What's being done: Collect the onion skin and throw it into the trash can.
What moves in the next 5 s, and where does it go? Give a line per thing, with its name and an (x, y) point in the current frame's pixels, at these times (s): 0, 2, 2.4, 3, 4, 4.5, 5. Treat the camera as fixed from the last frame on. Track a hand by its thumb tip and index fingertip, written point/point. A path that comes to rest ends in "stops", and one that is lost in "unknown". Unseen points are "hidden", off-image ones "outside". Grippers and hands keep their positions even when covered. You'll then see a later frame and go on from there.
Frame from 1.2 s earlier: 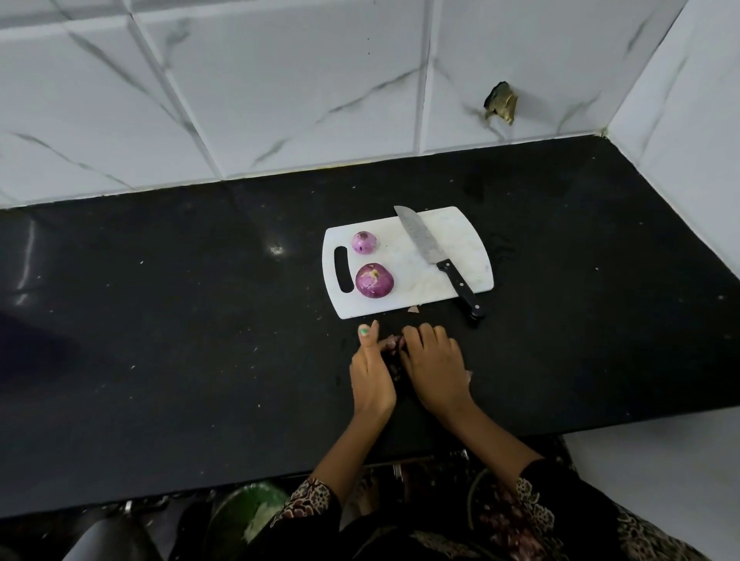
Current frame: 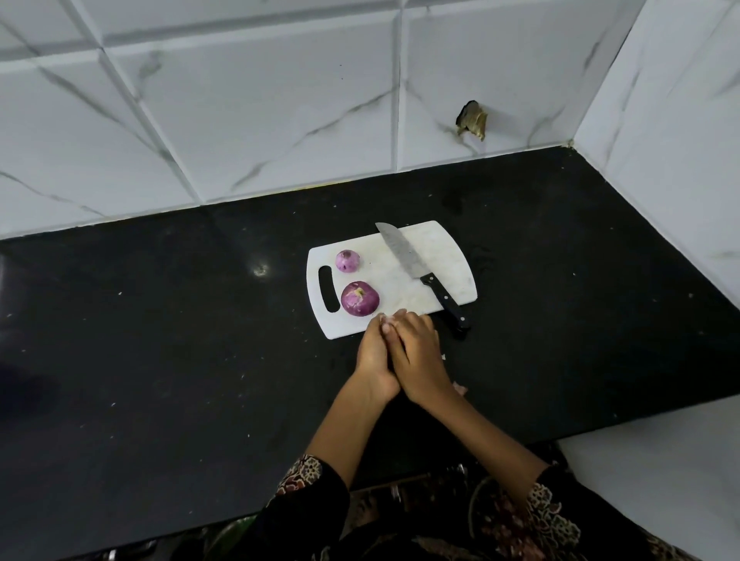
bunch of onion skins: (388, 325) hidden (535, 502) hidden hidden hidden hidden
bunch of onion skin scraps: hidden hidden (416, 373) (416, 373) (405, 387) (405, 395) (414, 402)

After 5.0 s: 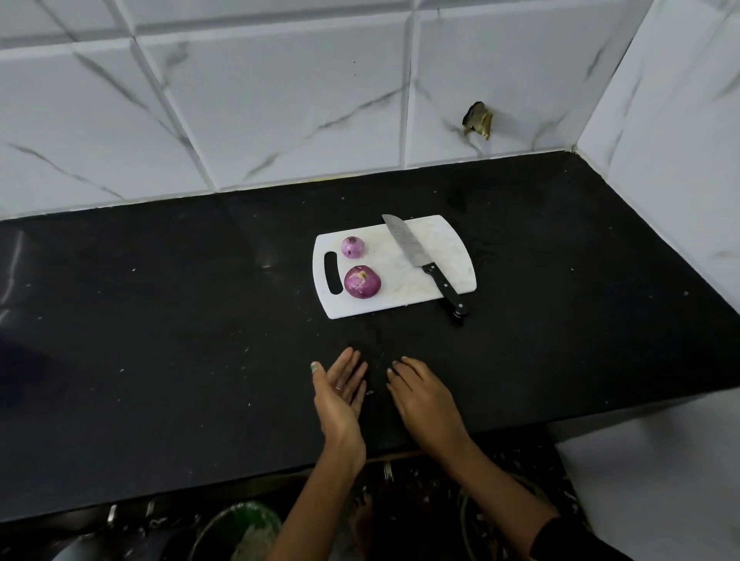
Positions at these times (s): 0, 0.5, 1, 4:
bunch of onion skin scraps: (411, 382) (419, 390) (425, 453) hidden
left hand: (319, 361)/(355, 349) (445, 460)/(484, 473) (439, 448)/(467, 450) (444, 305)/(461, 300)
right hand: (392, 392)/(392, 380) (433, 371)/(414, 349) (427, 447)/(413, 431) (500, 325)/(493, 323)

